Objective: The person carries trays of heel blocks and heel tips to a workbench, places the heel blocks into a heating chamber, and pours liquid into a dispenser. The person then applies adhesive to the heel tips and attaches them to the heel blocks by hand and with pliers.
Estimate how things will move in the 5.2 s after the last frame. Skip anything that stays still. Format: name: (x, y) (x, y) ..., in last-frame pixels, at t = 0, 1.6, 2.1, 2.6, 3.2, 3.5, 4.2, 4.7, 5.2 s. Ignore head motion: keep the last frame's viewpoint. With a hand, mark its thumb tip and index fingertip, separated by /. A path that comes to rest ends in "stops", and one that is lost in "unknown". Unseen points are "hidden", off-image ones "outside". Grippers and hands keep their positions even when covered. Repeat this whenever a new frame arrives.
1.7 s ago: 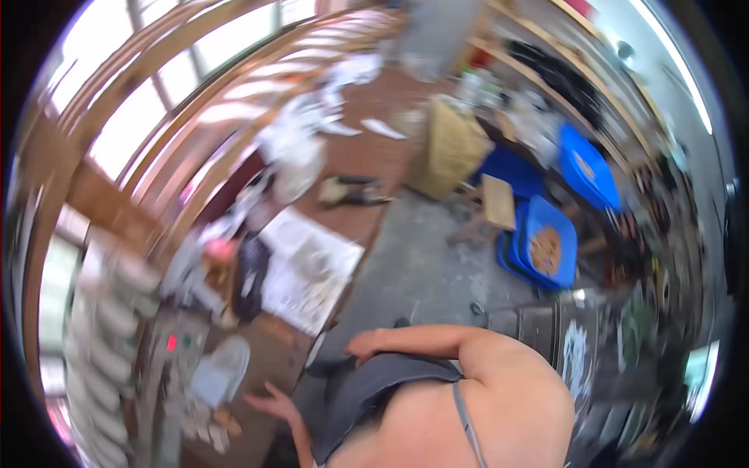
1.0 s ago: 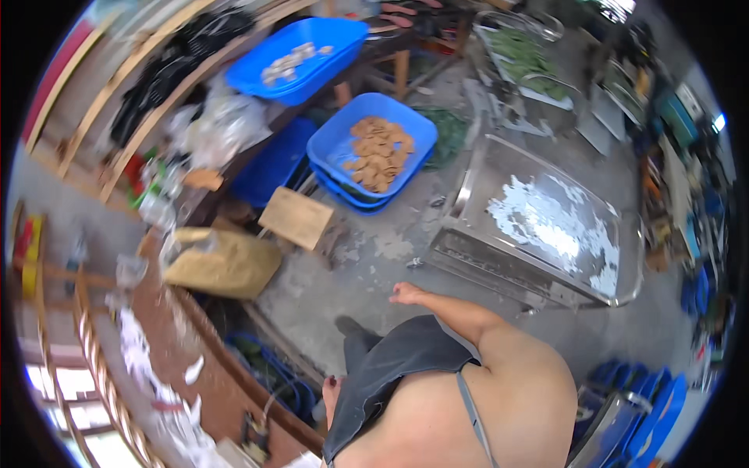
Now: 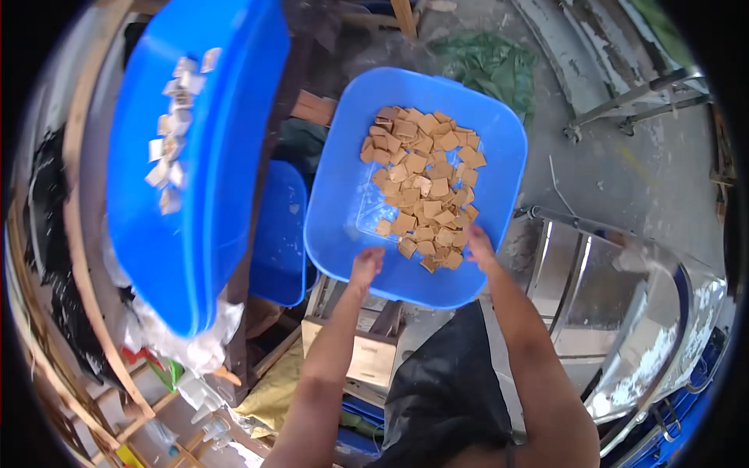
large handful of tan heel tips: (431, 234) (422, 236) (455, 407) outside outside stops
left hand: (382, 251)/(382, 252) (401, 228)/(415, 225) (400, 392)/(447, 371) outside outside outside outside (554, 451)/(557, 444) (456, 347)/(449, 336)
right hand: (463, 224)/(468, 225) (415, 237)/(418, 221) (426, 422)/(446, 417) outside outside outside outside outside (579, 454)/(598, 437)

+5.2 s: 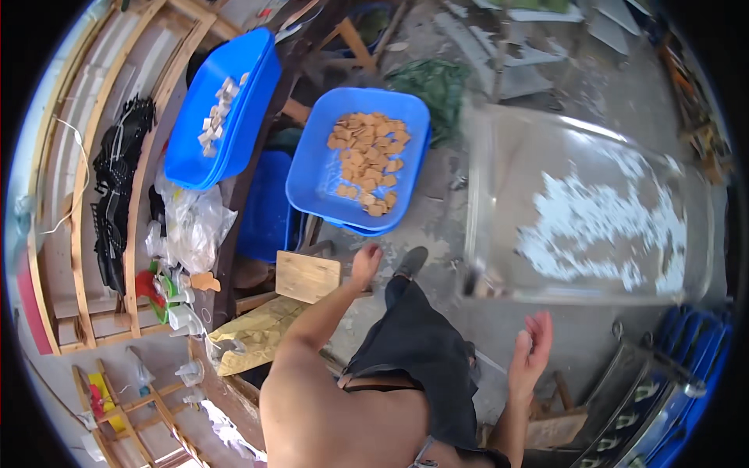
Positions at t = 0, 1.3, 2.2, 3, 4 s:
small handful of tan heel tips: (369, 199) (359, 215) outside outside hidden
left hand: (382, 253)/(378, 248) (359, 205)/(370, 210) outside outside outside
right hand: (518, 333)/(541, 316) (493, 246)/(535, 228) (440, 456)/(438, 453) (450, 456)/(445, 449) outside

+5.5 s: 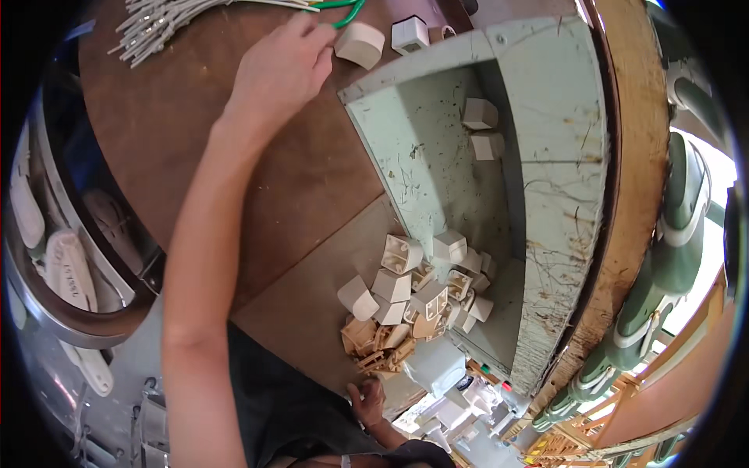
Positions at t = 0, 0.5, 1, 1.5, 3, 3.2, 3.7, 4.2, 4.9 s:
white heel block: (359, 44) (344, 117) (429, 147) hidden (436, 90) (443, 95) (459, 108) stops
left hand: (331, 62)/(344, 35) (346, 134)/(345, 89) (438, 157)/(414, 118) (462, 146)/(456, 120) (457, 126)/(468, 97) (450, 142)/(463, 112) (346, 371)/(356, 358) (208, 336)/(198, 331) (198, 367)/(183, 361)
right hand: (348, 387)/(363, 384) (350, 384)/(365, 383) (345, 385)/(362, 382) (346, 385)/(363, 384) (339, 387)/(356, 386) (338, 381)/(356, 383) (284, 379)/(302, 374) (242, 370)/(251, 349) (241, 381)/(250, 362)

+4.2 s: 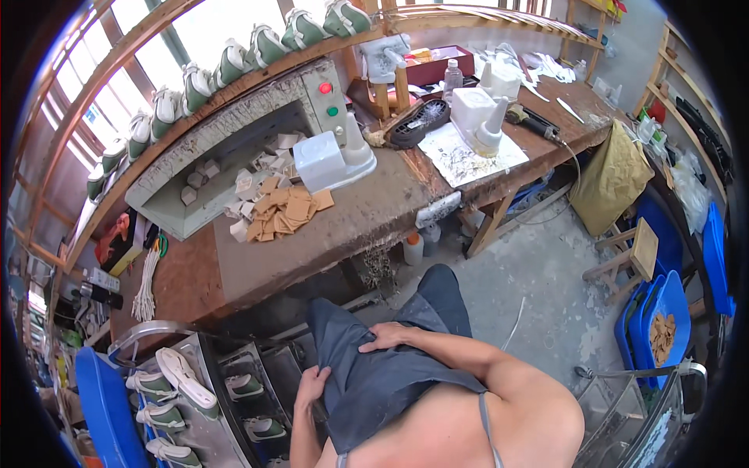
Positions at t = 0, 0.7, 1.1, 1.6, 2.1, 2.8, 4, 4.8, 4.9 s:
clear bottle with white cap: hidden hidden hidden hidden hidden hidden (391, 287) (390, 232) (391, 230)
left hand: (329, 369)/(327, 378) (331, 387)/(325, 399) (336, 411)/(331, 414) (306, 273)/(299, 258) (313, 200)/(301, 152) (319, 201)/(291, 158) (399, 321)/(402, 269) (407, 227)/(387, 207) (402, 225)/(383, 201)
right hand: (360, 352)/(372, 341) (368, 358)/(371, 344) (372, 362)/(375, 353) (393, 262)/(398, 268) (388, 267)/(395, 270) (395, 265)/(401, 261) (408, 310)/(396, 277) (386, 258)/(394, 225) (384, 253)/(398, 218)

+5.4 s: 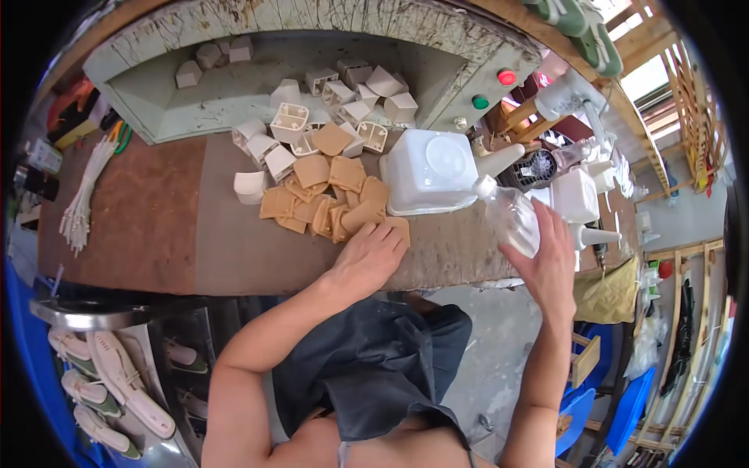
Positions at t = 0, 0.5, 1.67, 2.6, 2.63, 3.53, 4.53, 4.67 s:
white plastic glue dispenser: (433, 172) (442, 167) (456, 184) (443, 186) stops
clear bottle with white cap: (513, 218) (516, 170) (532, 179) (535, 185) (536, 185) (507, 229) hidden hidden
left hand: (387, 259)/(399, 247) (427, 201)/(406, 128) (439, 219)/(421, 142) (398, 229)/(383, 199) (397, 227)/(383, 198) (415, 255)/(404, 215) (413, 288)/(433, 253) (406, 297)/(421, 261)
right hand: (512, 248)/(537, 201) (543, 196)/(526, 136) (562, 206)/(540, 152) (574, 203)/(553, 160) (574, 205)/(553, 162) (498, 260)/(526, 221) (390, 276)/(395, 272) (374, 261)/(379, 257)

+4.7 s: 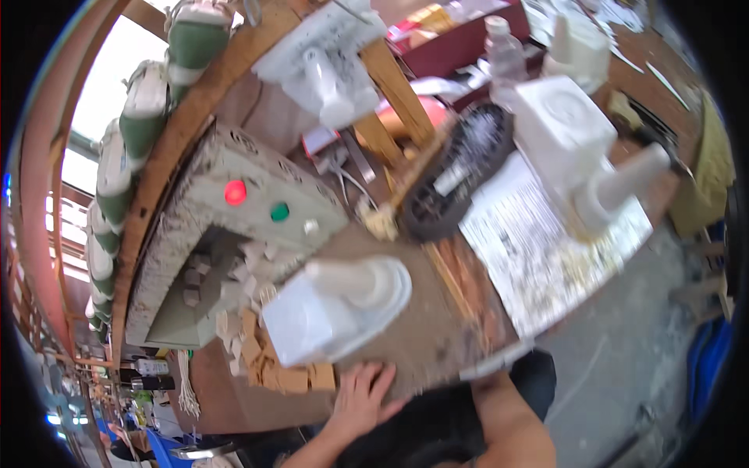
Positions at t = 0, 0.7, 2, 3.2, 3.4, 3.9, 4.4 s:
white hollow heel block: hidden hidden (248, 380) (241, 392) (241, 392) (245, 400) (344, 395)
tan heel tip: hidden hidden (308, 378) (287, 336) (280, 317) (284, 312) (295, 323)
left hand: (400, 401)/(389, 369) (402, 408)/(392, 377) (245, 377)/(242, 366) (325, 384)/(312, 373) (266, 396)/(244, 388) (247, 403)/(241, 383) (368, 408)/(330, 374)
right hand: (443, 328)/(451, 319) (446, 327)/(454, 318) (322, 359)/(323, 344) (336, 343)/(320, 311) (322, 322)/(309, 290) (322, 323)/(307, 292) (333, 330)/(317, 298)

